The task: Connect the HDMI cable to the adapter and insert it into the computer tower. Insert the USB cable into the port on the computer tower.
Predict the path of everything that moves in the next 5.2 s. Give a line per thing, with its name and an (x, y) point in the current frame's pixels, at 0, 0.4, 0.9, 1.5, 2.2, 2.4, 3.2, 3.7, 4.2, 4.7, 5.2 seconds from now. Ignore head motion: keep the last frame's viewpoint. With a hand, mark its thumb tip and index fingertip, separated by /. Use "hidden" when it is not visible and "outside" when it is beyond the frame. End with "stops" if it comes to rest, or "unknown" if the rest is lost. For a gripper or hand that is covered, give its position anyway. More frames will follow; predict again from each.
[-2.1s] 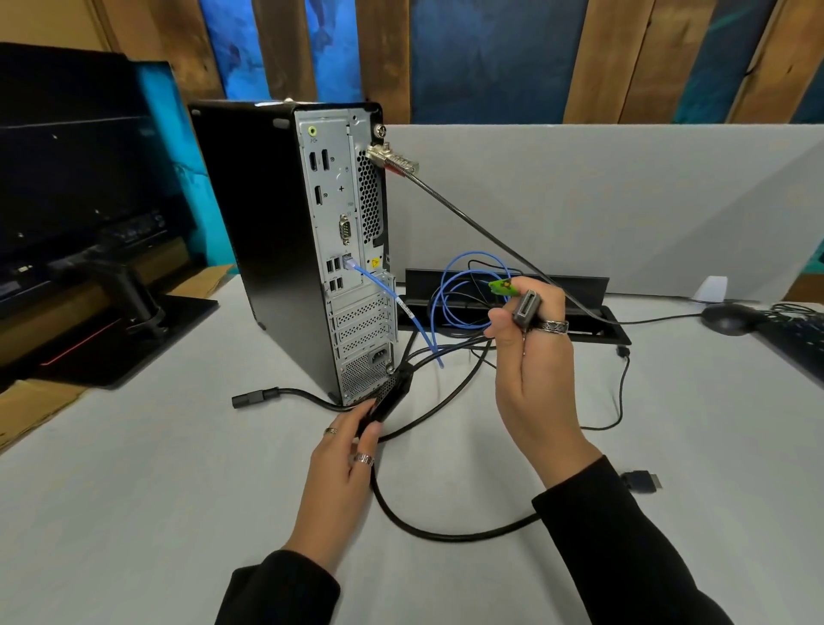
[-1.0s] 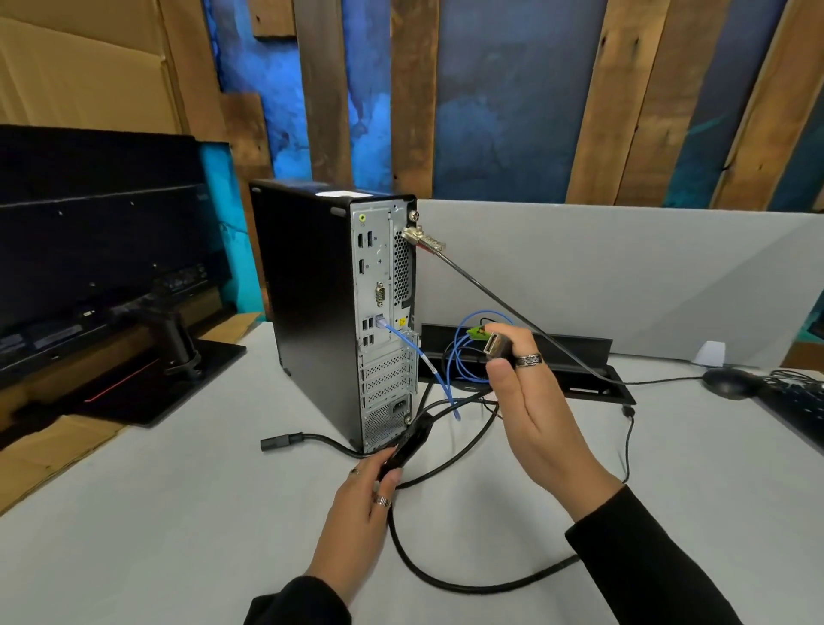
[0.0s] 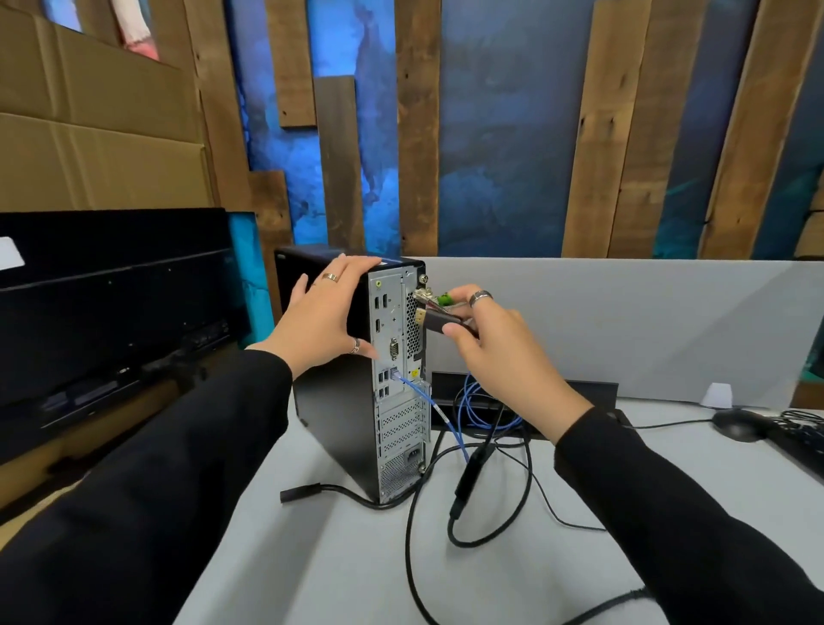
black display adapter with cable: (471, 473) (441, 462) (433, 470) (429, 468) (427, 466) (423, 468) (431, 467) stops
black HDMI cable: (415, 593) (415, 593) (415, 593) (415, 593) (415, 593) (415, 593) (415, 593) (534, 604) (511, 533) (520, 546) (524, 548)
left hand: (381, 352)/(377, 257) (380, 351)/(374, 261) (380, 349)/(373, 261) (379, 350)/(374, 261) (379, 354)/(375, 263) (378, 348)/(362, 261) (447, 520)/(448, 474) (509, 593)/(510, 560) (451, 553)/(453, 553) (458, 562)/(461, 576) (459, 560)/(461, 572)
right hand: (445, 318)/(437, 296) (408, 320)/(415, 295) (394, 330)/(404, 298) (393, 328)/(395, 295) (382, 331)/(391, 301) (396, 336)/(411, 310) (560, 571)/(575, 563) (531, 568)/(538, 555) (548, 494)/(546, 477) (509, 519)/(519, 487) (512, 521)/(516, 485)

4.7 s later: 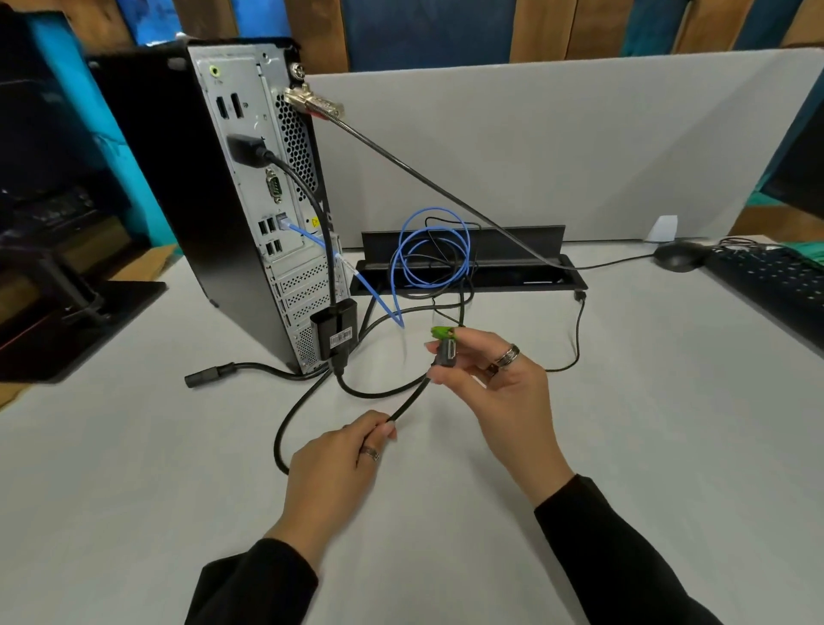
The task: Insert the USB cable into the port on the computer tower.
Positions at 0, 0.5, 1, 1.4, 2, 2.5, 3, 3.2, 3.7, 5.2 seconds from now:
black HDMI cable: (407, 402) (411, 405) (404, 409) (363, 459) hidden (20, 186) (239, 204) (254, 199) (270, 217) (322, 215)
left hand: (383, 419)/(389, 430) (385, 417)/(390, 427) (384, 419)/(386, 432) (399, 441)/(395, 448) (271, 346)/(308, 383) (252, 281)/(279, 310) (162, 120)/(146, 78) (231, 152)/(177, 7) (243, 179)/(209, 38) (246, 179)/(210, 36)
right hand: (427, 372)/(437, 336) (426, 373)/(430, 334) (427, 372)/(431, 337) (388, 411)/(408, 367) (221, 244)/(198, 209) (205, 56)/(181, 63) outside (254, 56)/(252, 40) (273, 94)/(274, 74) (253, 111)/(247, 90)

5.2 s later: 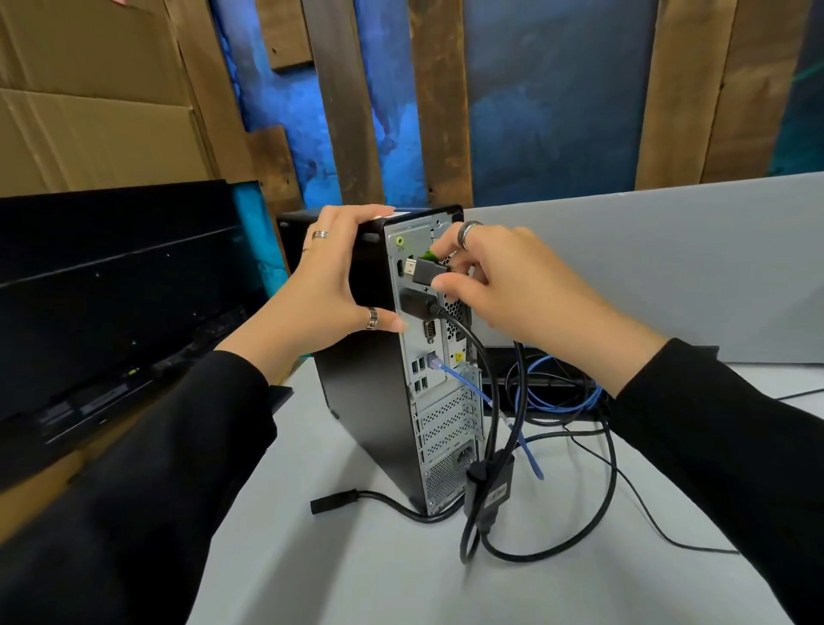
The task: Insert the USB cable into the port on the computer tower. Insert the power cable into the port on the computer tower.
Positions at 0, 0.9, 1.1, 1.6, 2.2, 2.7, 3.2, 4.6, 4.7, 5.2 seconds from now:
black HDMI cable: (521, 393) (520, 409) (516, 408) (505, 406) stops
black power cable: (377, 496) (377, 496) (377, 496) (377, 496) (377, 496) (377, 496) (377, 496) (426, 532) (438, 527) (539, 492)
left hand: (409, 326)/(395, 212) (409, 326)/(394, 212) (408, 326)/(393, 211) (410, 327)/(395, 213) (413, 325)/(396, 211) (411, 325)/(395, 211) (410, 323)/(386, 208) (406, 543)/(410, 527) (426, 539)/(433, 523) (495, 501)/(508, 484)
right hand: (429, 272)/(422, 253) (431, 266)/(422, 207) (431, 267)/(423, 210) (423, 259)/(416, 194) (412, 265)/(406, 195) (418, 257)/(405, 191) (401, 268)/(417, 207) (558, 528)/(554, 523) (553, 522)/(542, 511) (547, 512)/(537, 480)

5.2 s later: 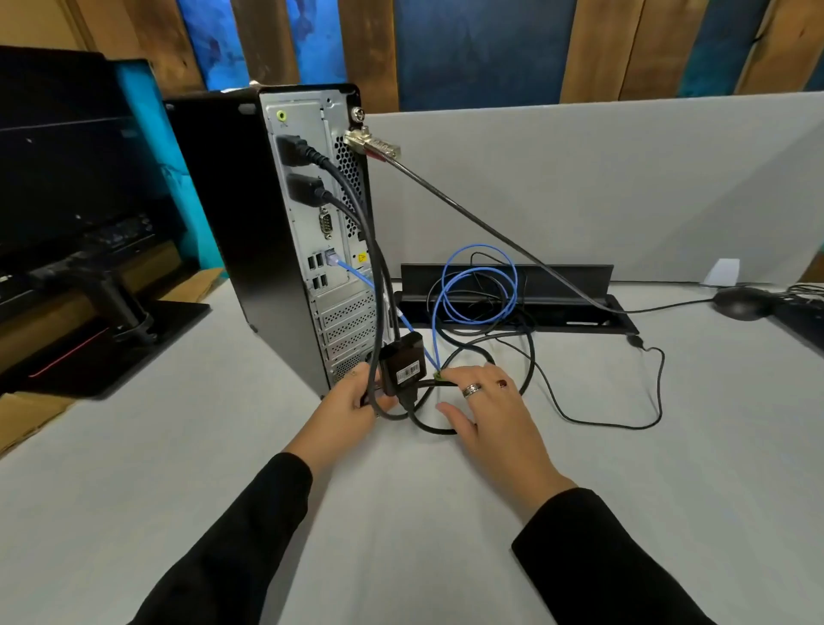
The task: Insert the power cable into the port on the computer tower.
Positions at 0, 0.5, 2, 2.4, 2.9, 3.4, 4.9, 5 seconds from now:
black HDMI cable: (377, 283) (377, 283) (377, 283) (377, 283) (377, 283) (377, 283) (408, 278) (411, 275)
black power cable: (435, 383) (458, 368) (497, 385) (482, 381) (477, 382) (467, 398) (455, 369) (464, 369)
left hand: (396, 393)/(407, 377) (424, 372)/(423, 354) (503, 388)/(498, 354) (494, 385)/(486, 366) (487, 383)/(477, 363) (481, 404)/(474, 375) (407, 405)/(400, 395) (430, 410)/(408, 389)
right hand: (438, 397)/(434, 373) (469, 379)/(461, 382) (487, 389)/(470, 389) (483, 392)/(460, 397) (479, 392)/(460, 400) (468, 405)/(451, 402) (453, 384)/(448, 382) (469, 382)/(460, 390)

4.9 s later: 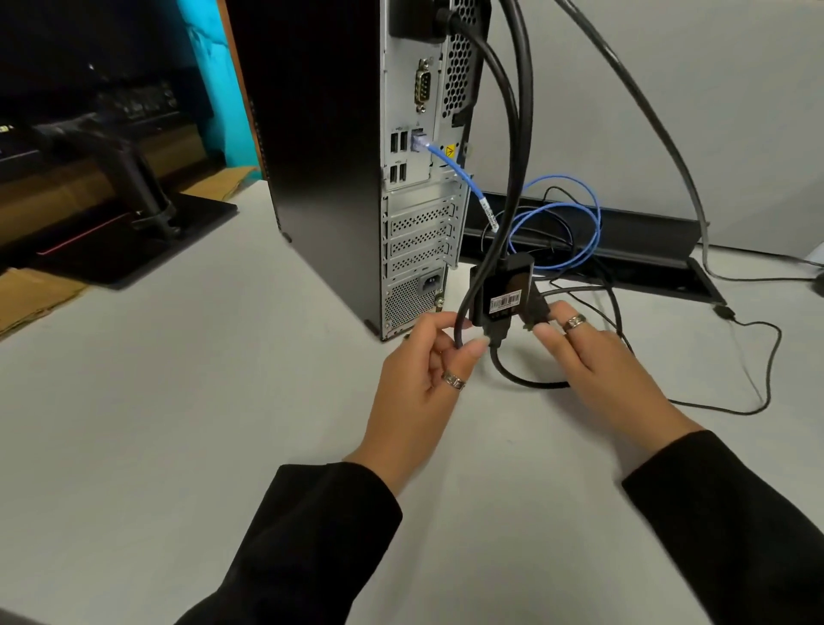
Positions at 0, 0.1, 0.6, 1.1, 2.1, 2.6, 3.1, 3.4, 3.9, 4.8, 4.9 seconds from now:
black display adapter with cable: (502, 290) (502, 290) (501, 265) (530, 274) (505, 248) stops
black HDMI cable: (518, 180) (521, 177) (518, 162) (558, 149) (558, 135) stops
black power cable: (537, 309) (551, 310) (527, 362) (564, 351) (458, 300) (456, 300) hidden hidden hidden hidden hidden
left hand: (488, 341)/(480, 329) (516, 351)/(487, 324) (510, 302)/(510, 320) (563, 327)/(511, 287) unknown
right hand: (531, 326)/(521, 324) (551, 327)/(539, 335) (537, 385)/(526, 406) (477, 349)/(475, 358) (466, 309)/(465, 329) (467, 308)/(466, 328) unknown

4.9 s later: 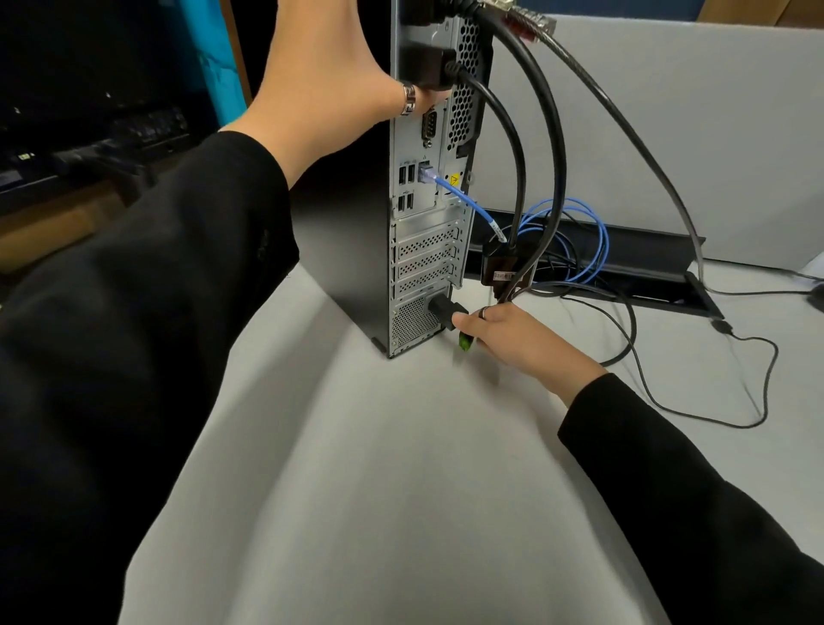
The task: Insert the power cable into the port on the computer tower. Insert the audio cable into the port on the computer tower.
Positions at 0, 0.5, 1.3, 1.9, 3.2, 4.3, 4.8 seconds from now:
black power cable: hidden (445, 310) (446, 309) (446, 308) (483, 330) stops
thin black USB cable: (682, 415) (682, 415) (682, 415) (682, 415) (682, 415) (628, 434) (630, 440)

